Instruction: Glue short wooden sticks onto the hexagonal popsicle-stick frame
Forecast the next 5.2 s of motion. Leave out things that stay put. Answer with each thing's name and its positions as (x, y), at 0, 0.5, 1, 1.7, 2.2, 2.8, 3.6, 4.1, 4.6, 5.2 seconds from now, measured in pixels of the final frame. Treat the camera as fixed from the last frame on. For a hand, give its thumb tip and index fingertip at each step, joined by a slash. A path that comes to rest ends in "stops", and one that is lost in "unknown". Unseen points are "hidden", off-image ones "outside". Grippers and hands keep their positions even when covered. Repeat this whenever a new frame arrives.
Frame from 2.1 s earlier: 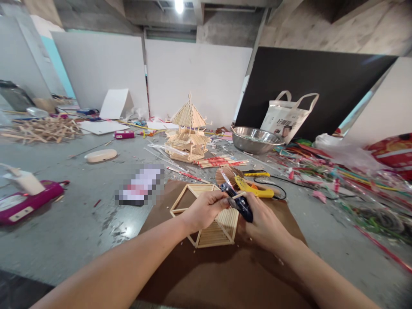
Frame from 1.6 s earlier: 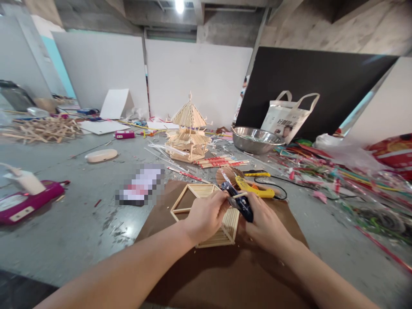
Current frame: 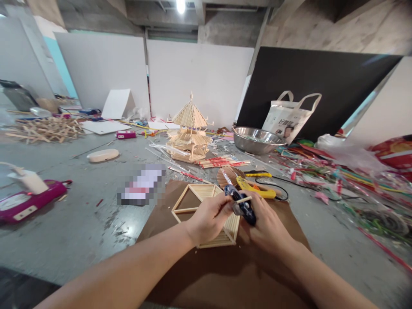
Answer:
dark blue cutting pliers: (248, 213) (250, 214) (255, 197) (252, 202) (251, 201) (251, 201) (249, 202) (246, 205) stops
short wooden stick: (243, 200) (243, 198) (208, 170) (202, 175) (184, 159) (209, 159) (231, 179) (237, 191) stops
left hand: (235, 205)/(230, 214) (237, 201)/(233, 214) (202, 174)/(203, 183) (196, 168)/(195, 173) (180, 161)/(180, 167) (203, 162)/(205, 170) (227, 181)/(226, 188) (231, 193)/(229, 197) (233, 193)/(233, 198) (232, 195)/(233, 200)
right hand: (246, 217)/(238, 195) (247, 217)/(238, 195) (250, 202)/(250, 185) (248, 205)/(246, 187) (248, 205)/(245, 188) (247, 204)/(245, 188) (247, 206)/(243, 190) (248, 209)/(240, 194) (251, 212)/(241, 196) (254, 213)/(242, 198)

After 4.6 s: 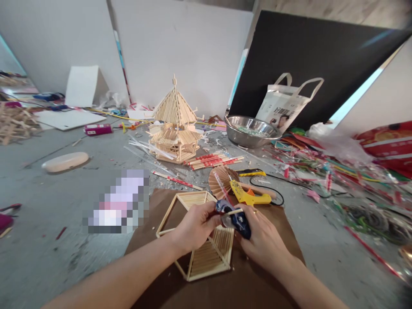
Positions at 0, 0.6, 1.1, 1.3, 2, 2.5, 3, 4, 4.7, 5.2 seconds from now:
dark blue cutting pliers: (241, 224) (243, 225) (244, 226) (244, 226) (242, 225) (241, 223) (254, 211) (278, 198) (288, 208) (294, 212)
short wooden stick: (233, 212) (234, 213) (233, 212) (233, 212) (231, 211) (222, 214) (215, 204) hidden hidden hidden
left hand: (226, 216)/(227, 219) (225, 218)/(226, 224) (223, 218)/(226, 227) (223, 218)/(224, 227) (221, 217)/(225, 221) (221, 218)/(225, 227) (216, 207)/(218, 211) (188, 188)/(190, 187) (181, 187)/(187, 185) (183, 189)/(188, 188)
right hand: (246, 231)/(235, 212) (249, 232)/(236, 214) (249, 232)/(240, 219) (246, 232)/(240, 222) (243, 231)/(240, 223) (241, 228)/(240, 224) (246, 215)/(250, 207) (270, 195)/(284, 195) (267, 196)/(263, 187) (235, 217)/(223, 210)

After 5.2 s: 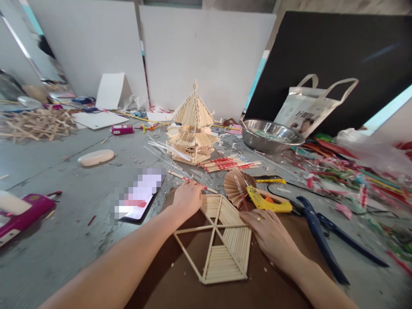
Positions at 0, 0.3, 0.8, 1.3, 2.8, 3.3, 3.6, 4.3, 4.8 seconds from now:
hexagonal wooden stick frame: (215, 233) (215, 233) (216, 237) (214, 242) (212, 251) stops
short wooden stick: hidden hidden hidden hidden (243, 238) (241, 244) (233, 235) (234, 226) (219, 219)
left hand: (199, 191)/(203, 190) (202, 194)/(206, 194) (206, 196)/(207, 199) (209, 197)/(208, 201) (247, 245)/(239, 242) (238, 251)/(239, 246) (234, 243)/(237, 240) (238, 233)/(237, 231) (222, 223)/(218, 221)
right hand: (253, 225)/(239, 216) (252, 223)/(242, 217) (254, 225)/(245, 222) (250, 225)/(245, 223) (249, 243)/(244, 241) (247, 248)/(241, 245) (260, 234)/(258, 228) (292, 215)/(295, 216) (298, 216)/(302, 221)

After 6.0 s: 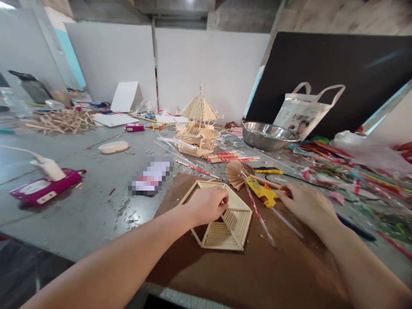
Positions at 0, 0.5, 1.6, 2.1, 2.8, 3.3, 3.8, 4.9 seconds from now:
dark blue cutting pliers: (341, 221) (341, 221) (341, 221) (341, 221) (319, 207) (305, 191) (316, 197) (316, 197)
yellow hot glue gun: (262, 191) (262, 191) (262, 191) (262, 191) (262, 191) (262, 191) (262, 192) (293, 180)
short wooden stick: (225, 204) (241, 210) (239, 209) (221, 193) (220, 191) (219, 191) (222, 191) (227, 194)
left hand: (228, 204)/(225, 205) (238, 206)/(236, 209) (236, 211)/(234, 213) (224, 195)/(220, 196) (224, 192)/(220, 198) (224, 192)/(221, 198) (225, 193)/(222, 199) (234, 198)/(232, 203)
right hand: (279, 191)/(282, 193) (244, 213)/(239, 210) (245, 211)/(242, 209) (291, 201)/(316, 208) (309, 207)/(316, 210) (283, 178)/(280, 180) (279, 203)/(261, 188) (295, 193)/(295, 181)

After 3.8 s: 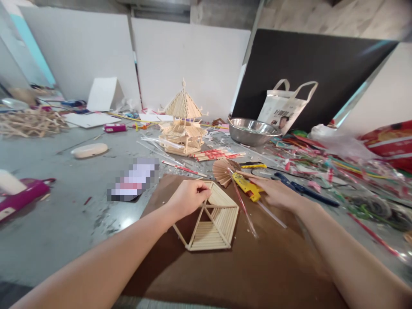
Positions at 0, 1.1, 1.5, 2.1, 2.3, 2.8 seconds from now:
yellow hot glue gun: (247, 186) (274, 173) (275, 176) (265, 201) (262, 207) (254, 217)
short wooden stick: (207, 190) (211, 192) (225, 193) (208, 182) (210, 187) (209, 188)
left hand: (210, 192)/(208, 198) (218, 197)/(216, 201) (229, 194)/(225, 200) (209, 182)/(210, 185) (211, 183)/(207, 186) (213, 184)/(209, 187)
right hand: (262, 196)/(246, 182) (276, 185)/(276, 173) (266, 184)/(266, 176) (253, 210)/(251, 206) (251, 215)/(248, 207) (250, 211)/(247, 209)

